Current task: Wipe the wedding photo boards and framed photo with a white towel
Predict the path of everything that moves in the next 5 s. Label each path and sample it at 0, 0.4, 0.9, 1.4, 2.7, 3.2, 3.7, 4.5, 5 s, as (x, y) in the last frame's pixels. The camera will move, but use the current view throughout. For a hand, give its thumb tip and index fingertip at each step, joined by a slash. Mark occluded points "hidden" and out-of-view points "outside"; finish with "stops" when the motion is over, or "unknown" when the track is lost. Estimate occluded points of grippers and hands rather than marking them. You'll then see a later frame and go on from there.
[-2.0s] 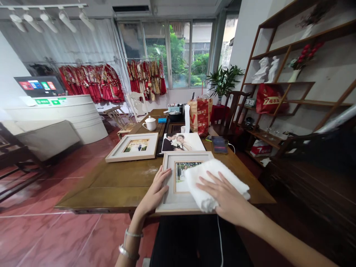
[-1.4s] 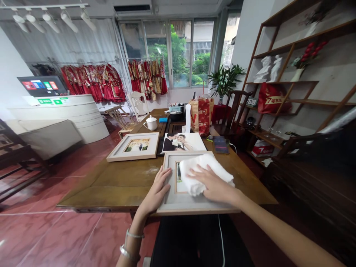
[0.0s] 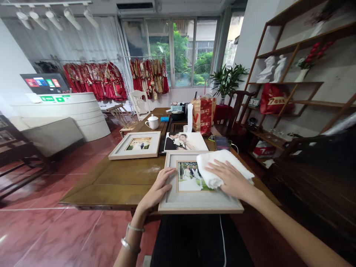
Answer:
white folded towel: (222, 168) (196, 188) (236, 193) (206, 188) (176, 156) (220, 158) (209, 198) (225, 207) (209, 159)
left hand: (170, 185)/(178, 171) (168, 175)/(175, 169) (171, 182)/(178, 171) (169, 176)/(176, 170) (169, 184)/(176, 171) stops
right hand: (227, 186)/(205, 170) (202, 210)/(177, 188) (242, 215)/(210, 193) (205, 209)/(184, 185) (180, 168)/(164, 159) (220, 171)/(204, 159) (235, 224)/(196, 203) (238, 235)/(201, 204) (209, 175)/(193, 161)

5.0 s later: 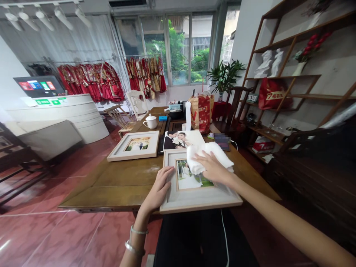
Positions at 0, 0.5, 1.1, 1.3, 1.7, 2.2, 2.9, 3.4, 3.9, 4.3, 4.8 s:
white folded towel: (209, 157) (219, 175) (199, 188) (219, 199) (196, 194) (230, 169) (192, 156) (216, 157) (217, 178) (222, 167) (213, 175)
right hand: (209, 173)/(192, 160) (227, 203)/(198, 184) (207, 207)/(179, 191) (238, 216)/(201, 206) (209, 213)/(178, 200) (225, 182)/(209, 173) (196, 168)/(180, 162) (217, 169)/(201, 158) (229, 198)/(199, 183) (226, 183)/(205, 169) (224, 194)/(197, 179)

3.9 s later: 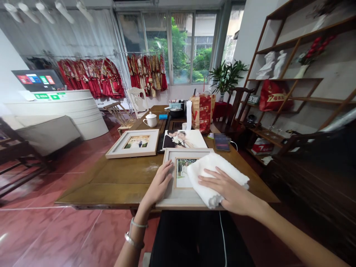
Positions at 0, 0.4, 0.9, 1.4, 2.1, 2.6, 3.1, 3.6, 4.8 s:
white folded towel: (216, 178) (221, 167) (212, 175) (220, 155) (227, 178) (209, 174) (238, 184) (189, 203) (200, 158)
left hand: (171, 174)/(176, 165) (169, 177)/(176, 167) (168, 182)/(176, 166) (166, 183)/(176, 165) (168, 181)/(176, 166) (169, 176)/(175, 166) (170, 176)/(176, 166) (165, 171)/(175, 165) (169, 181)/(179, 171)
right hand: (227, 199)/(197, 183) (225, 183)/(204, 169) (222, 194)/(195, 179) (220, 165)/(205, 155) (233, 195)/(207, 179) (213, 194)/(191, 176) (238, 205)/(215, 181) (197, 231)/(167, 210) (196, 168)/(183, 160)

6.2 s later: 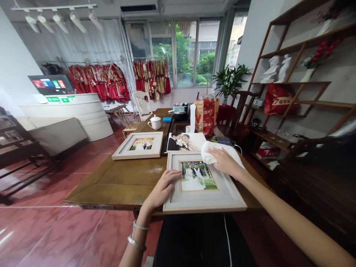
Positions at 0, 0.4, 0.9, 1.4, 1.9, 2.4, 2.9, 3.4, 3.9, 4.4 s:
white folded towel: (220, 154) (217, 187) (216, 165) (219, 184) (222, 165) (206, 183) (227, 172) (186, 152) (200, 193) (223, 173)
left hand: (174, 183)/(185, 175) (175, 179)/(185, 175) (174, 181)/(183, 173) (176, 180)/(182, 171) stops
right hand: (217, 163)/(205, 152) (226, 206)/(197, 193) (225, 179)/(207, 166) (231, 203)/(205, 188) (229, 180)/(209, 164) (219, 200)/(190, 186) (237, 190)/(211, 173) (191, 161)/(173, 157) (215, 214)/(180, 198) (234, 185)/(210, 178)

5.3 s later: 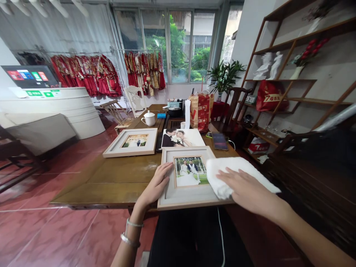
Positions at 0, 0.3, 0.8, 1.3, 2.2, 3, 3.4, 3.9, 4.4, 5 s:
white folded towel: (236, 177) (214, 152) (224, 202) (209, 151) (215, 174) (223, 161) (190, 161) (232, 166) (185, 153) (214, 153)
right hand: (238, 193)/(214, 177) (210, 164)/(198, 151) (238, 230)/(198, 203) (209, 164)/(192, 152) (217, 194)/(195, 174) (224, 174)/(204, 164) (190, 170)/(181, 170) (229, 176)/(209, 167) (186, 163)/(169, 155) (218, 167)/(198, 157)

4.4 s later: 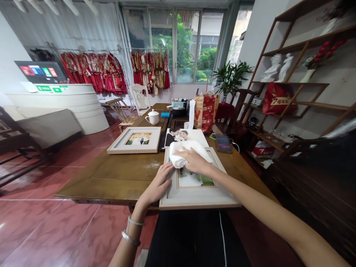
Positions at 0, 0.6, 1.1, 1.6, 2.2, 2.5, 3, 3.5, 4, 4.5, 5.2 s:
white folded towel: (189, 154) (218, 155) (219, 161) (224, 173) (209, 185) (221, 169) (215, 180) (217, 154) (224, 195) (219, 156) (233, 187)
right hand: (190, 163)/(172, 155) (222, 169)/(202, 158) (225, 179)/(203, 163) (236, 191)/(205, 176) (224, 205)/(189, 189) (230, 184)/(204, 172) (227, 200)/(195, 184) (220, 167)/(201, 155) (239, 221)/(201, 192) (216, 170)/(202, 155) (235, 210)/(208, 186)

